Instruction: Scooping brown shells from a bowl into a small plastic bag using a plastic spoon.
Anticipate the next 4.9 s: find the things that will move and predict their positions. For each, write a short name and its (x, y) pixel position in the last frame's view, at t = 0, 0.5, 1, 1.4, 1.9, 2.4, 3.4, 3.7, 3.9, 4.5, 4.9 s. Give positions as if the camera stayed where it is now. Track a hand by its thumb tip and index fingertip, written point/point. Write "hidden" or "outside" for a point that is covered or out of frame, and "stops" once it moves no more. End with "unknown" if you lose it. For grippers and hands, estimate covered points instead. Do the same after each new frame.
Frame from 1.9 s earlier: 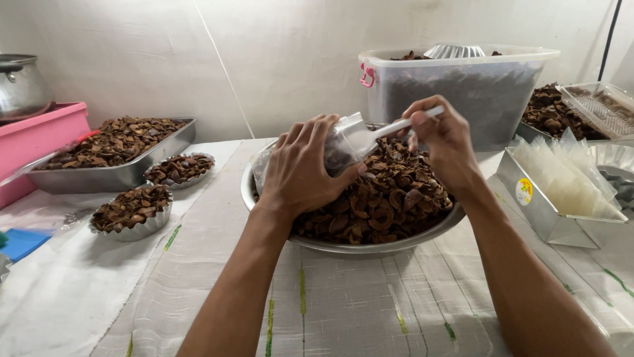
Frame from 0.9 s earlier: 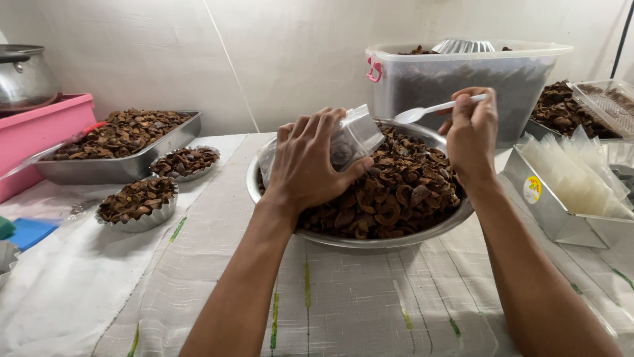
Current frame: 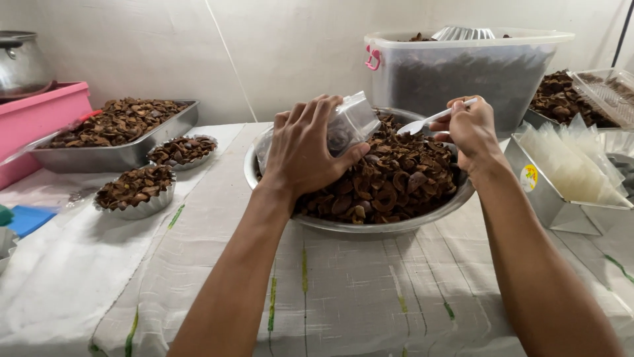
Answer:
white plastic spoon: (434, 117) (444, 117) (433, 122) (434, 124) (428, 129) (431, 129) (436, 120) (435, 120) (437, 117) (427, 123) (432, 122)
right hand: (463, 100)/(450, 105) (478, 98)/(465, 103) (462, 103)/(449, 110) (463, 105)/(450, 111) (453, 111)/(444, 116) (453, 113)/(438, 119) (470, 100)/(456, 103) (476, 95)/(459, 100) (478, 92)/(461, 99) (452, 99)/(437, 109) (469, 97)/(452, 102)

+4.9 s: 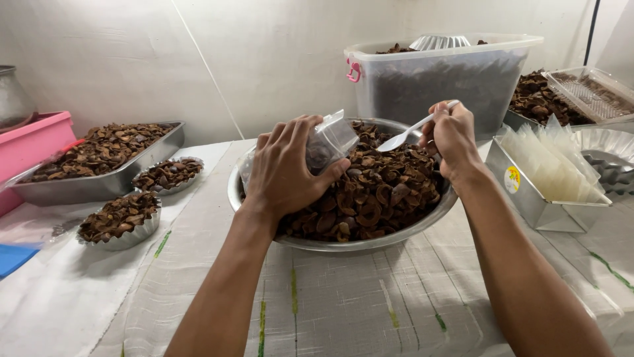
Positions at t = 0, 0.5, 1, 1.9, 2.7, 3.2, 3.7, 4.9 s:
white plastic spoon: (413, 129) (411, 129) (415, 121) (360, 97) (416, 126) (410, 126) (410, 129) (404, 130)
right hand: (445, 103)/(430, 109) (431, 108)/(417, 117) (447, 101)/(431, 106) (373, 79)/(365, 85) (433, 99)/(423, 110) (432, 104)/(424, 112) (430, 108)/(423, 115) (423, 110)/(417, 118)

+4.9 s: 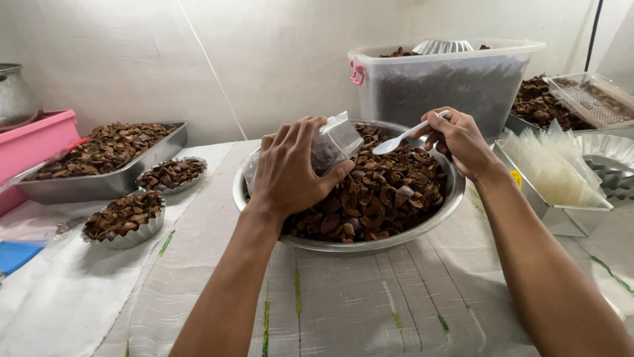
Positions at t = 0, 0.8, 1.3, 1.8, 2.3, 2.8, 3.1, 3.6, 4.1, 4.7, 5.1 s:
white plastic spoon: (408, 133) (395, 147) (394, 145) (403, 114) (355, 118) (367, 129) (359, 124) (385, 116) (367, 123) (355, 130) (409, 110)
right hand: (427, 113)/(421, 121) (407, 149)/(398, 147) (393, 144)/(399, 146) (408, 118)/(410, 120) (363, 123)/(364, 116) (379, 134)/(375, 123) (369, 129)/(365, 121) (395, 122)/(392, 112) (377, 132)/(374, 121) (362, 135)/(361, 129) (412, 115)/(408, 109)

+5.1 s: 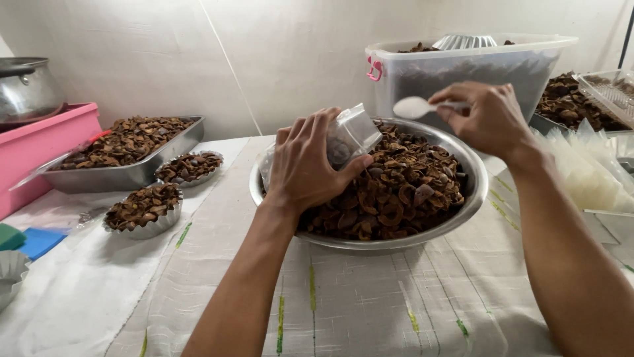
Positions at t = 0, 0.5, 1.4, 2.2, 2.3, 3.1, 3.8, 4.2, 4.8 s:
white plastic spoon: (430, 107) (420, 140) (415, 145) (420, 128) (421, 120) (405, 120) (398, 107) (427, 124) (415, 140)
right hand: (433, 112)/(428, 105) (424, 145)/(423, 139) (415, 148)/(417, 143) (426, 134)/(421, 125) (429, 124)/(424, 116) (408, 130)/(406, 118) (402, 118)/(399, 103) (433, 131)/(432, 120) (417, 141)/(419, 137)

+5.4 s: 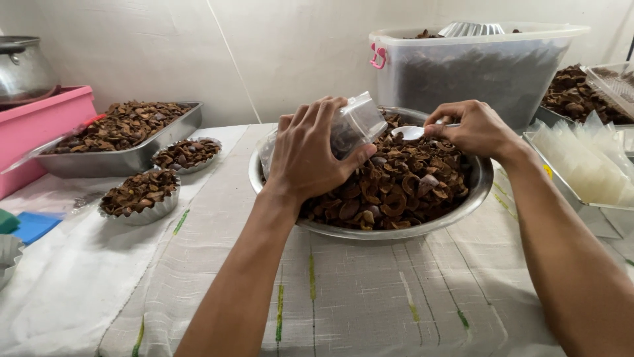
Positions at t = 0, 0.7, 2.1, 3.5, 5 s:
white plastic spoon: (422, 131) (421, 139) (395, 108) (423, 126) (432, 131)
right hand: (425, 132)/(424, 131) (424, 137)/(423, 140) (400, 113)/(400, 110) (426, 130)/(427, 123) (437, 133)/(435, 130)

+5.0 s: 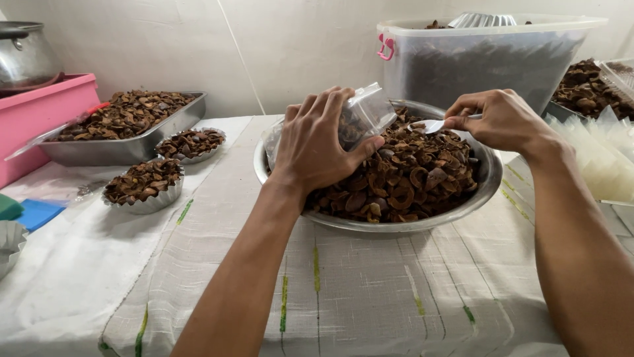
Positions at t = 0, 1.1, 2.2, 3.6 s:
white plastic spoon: (441, 124) (396, 112) (389, 97) (428, 124)
right hand: (445, 126)/(443, 123) (404, 115)/(403, 108) (390, 99)/(390, 91) (433, 122)/(433, 127)

